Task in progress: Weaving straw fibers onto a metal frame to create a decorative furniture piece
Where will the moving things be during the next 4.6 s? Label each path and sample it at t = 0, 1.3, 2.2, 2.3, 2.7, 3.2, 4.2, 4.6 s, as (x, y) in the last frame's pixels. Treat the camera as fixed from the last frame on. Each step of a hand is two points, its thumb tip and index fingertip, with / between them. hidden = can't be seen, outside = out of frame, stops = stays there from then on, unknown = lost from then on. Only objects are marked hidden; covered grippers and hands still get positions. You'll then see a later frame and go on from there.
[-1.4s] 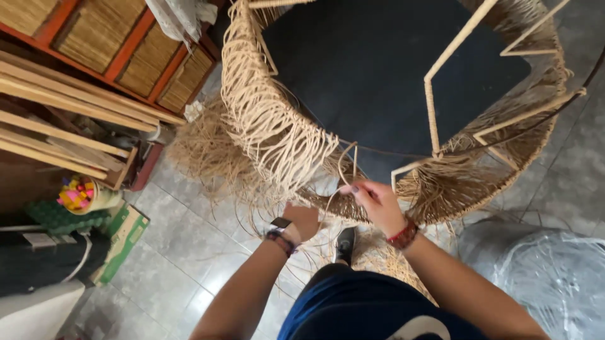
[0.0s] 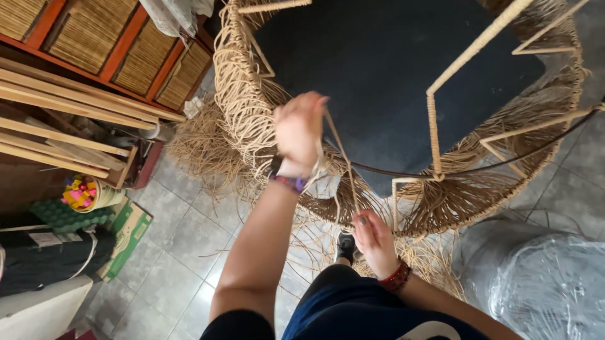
tan straw strand: (344, 159) (342, 191) hidden hidden hidden hidden hidden hidden
left hand: (327, 104)/(323, 110) (345, 218)/(344, 220) (279, 227)/(278, 224) (314, 228)/(314, 225) (443, 329)/(444, 325) outside outside outside
right hand: (359, 221)/(351, 220) (345, 168)/(349, 164) (391, 215)/(399, 183) (426, 246)/(436, 220) outside outside outside outside

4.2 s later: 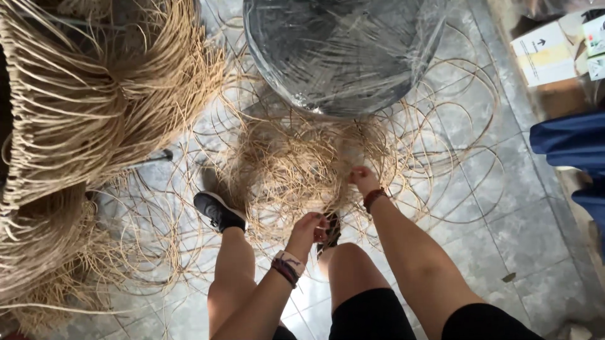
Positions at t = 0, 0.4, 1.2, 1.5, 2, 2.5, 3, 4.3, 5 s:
tan straw strand: (354, 176) (356, 202) (428, 186) outside outside outside outside outside outside
left hand: (319, 215)/(326, 218) (338, 234)/(353, 239) (306, 310)/(320, 302) (394, 270)/(429, 261) outside outside (319, 338)/(326, 300) outside outside
right hand: (354, 174)/(351, 169) (360, 201)/(357, 197) (511, 182)/(474, 181) outside (401, 225)/(373, 233) (327, 257)/(316, 249) outside outside outside

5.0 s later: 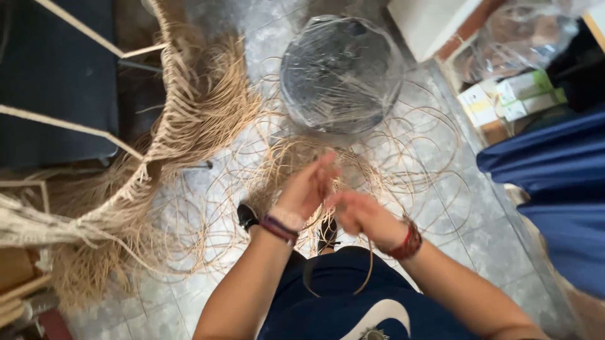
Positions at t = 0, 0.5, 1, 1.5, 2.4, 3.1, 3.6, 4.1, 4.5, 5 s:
tan straw strand: (321, 231) (246, 172) (279, 262) (288, 165) (293, 266) (263, 169) (247, 184) (178, 192) (105, 219) (258, 182)
left hand: (321, 160)/(335, 152) (266, 232)/(280, 209) (267, 168)/(274, 153) (243, 197)/(251, 185) (245, 169)/(260, 161) (297, 231)/(300, 223) (224, 177)/(241, 163) (148, 207)/(160, 183) (116, 220)/(133, 215) (160, 228)/(154, 230)
right hand: (348, 196)/(331, 197) (300, 149)/(296, 146) (304, 211)/(295, 219) (302, 156)/(301, 165) (281, 219)/(287, 228) (252, 160)/(250, 170) (281, 202)/(279, 213) (300, 215)/(293, 226) (306, 221)/(298, 228) (337, 166)/(339, 172)

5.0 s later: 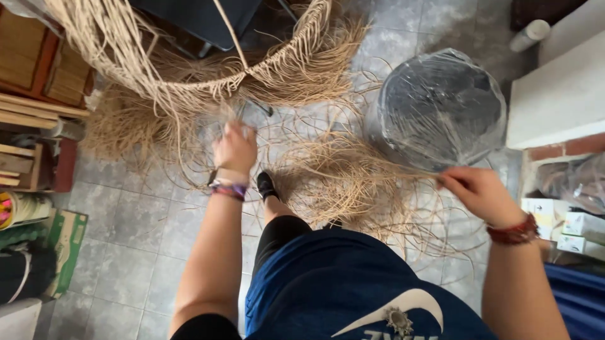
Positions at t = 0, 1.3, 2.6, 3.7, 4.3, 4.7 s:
tan straw strand: (359, 151) (292, 172) (163, 35) outside outside outside
left hand: (252, 134)/(245, 133) (285, 181)/(260, 179) (79, 57)/(86, 60) outside outside outside
right hand: (440, 182)/(434, 189) (340, 157)/(334, 154) (245, 11)/(253, 18) outside outside outside

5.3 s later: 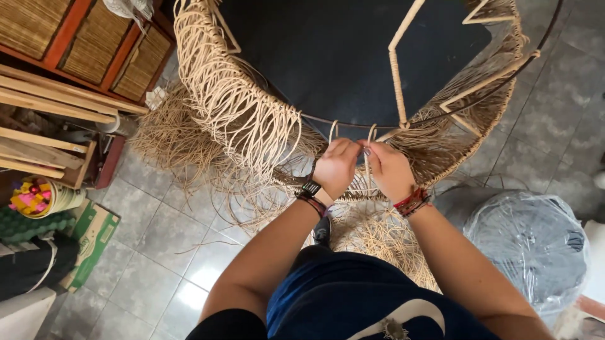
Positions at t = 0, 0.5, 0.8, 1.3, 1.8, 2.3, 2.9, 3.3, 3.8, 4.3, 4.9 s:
tan straw strand: (359, 142) (357, 148) (349, 142) (339, 147) (370, 140) (368, 138) (351, 143) (348, 143) (340, 139) (327, 157) (325, 156)
left hand: (355, 152)/(359, 150) (344, 167)/(355, 155) (338, 193)/(339, 191) (325, 190)/(332, 170) (366, 154)/(374, 149) (362, 142)/(364, 132) (344, 174)/(348, 181) (356, 191)/(360, 196) (353, 173)/(354, 192) (345, 232)/(340, 233) (354, 203)/(348, 205)
right hand: (366, 148)/(361, 144) (365, 145)/(364, 145) (367, 142)/(365, 142) (365, 148)/(356, 148) (368, 167)/(372, 160) (372, 152)/(367, 148) (358, 152)/(355, 149) (357, 149)/(353, 147) (351, 149)/(345, 146) (350, 155)/(345, 145) (346, 154)/(340, 144)

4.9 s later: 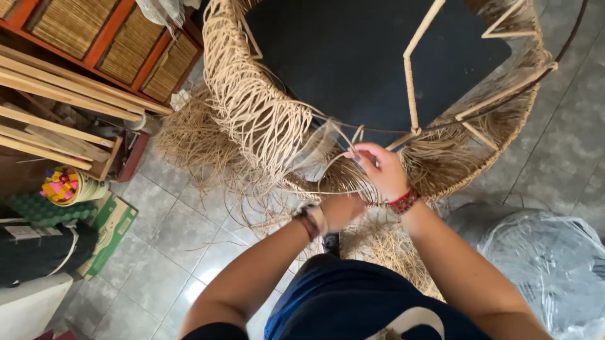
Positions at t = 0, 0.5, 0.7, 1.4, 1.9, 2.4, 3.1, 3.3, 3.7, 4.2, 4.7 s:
tan straw strand: (337, 157) (331, 148) (328, 149) (326, 147) (318, 135) (323, 95) (336, 122) (335, 144) (326, 136) (313, 132) hidden
left hand: (364, 206)/(358, 208) (357, 200)/(349, 195) (353, 193)/(350, 201) (335, 216)/(330, 214) (318, 158)/(325, 155) (317, 82)/(318, 107) (315, 58)/(322, 84) (337, 158)/(337, 171) (351, 166)/(345, 175) (276, 201)/(270, 192) (394, 277)/(395, 272)
right hand: (358, 154)/(352, 144) (353, 158)/(346, 142) (354, 157)/(347, 142) (347, 154)/(341, 140) (330, 152)/(325, 143) (348, 150)/(343, 141) (343, 171)/(334, 174) (334, 202)/(335, 205) (335, 125)/(338, 123) (324, 121)/(325, 107) (436, 306)/(451, 287)

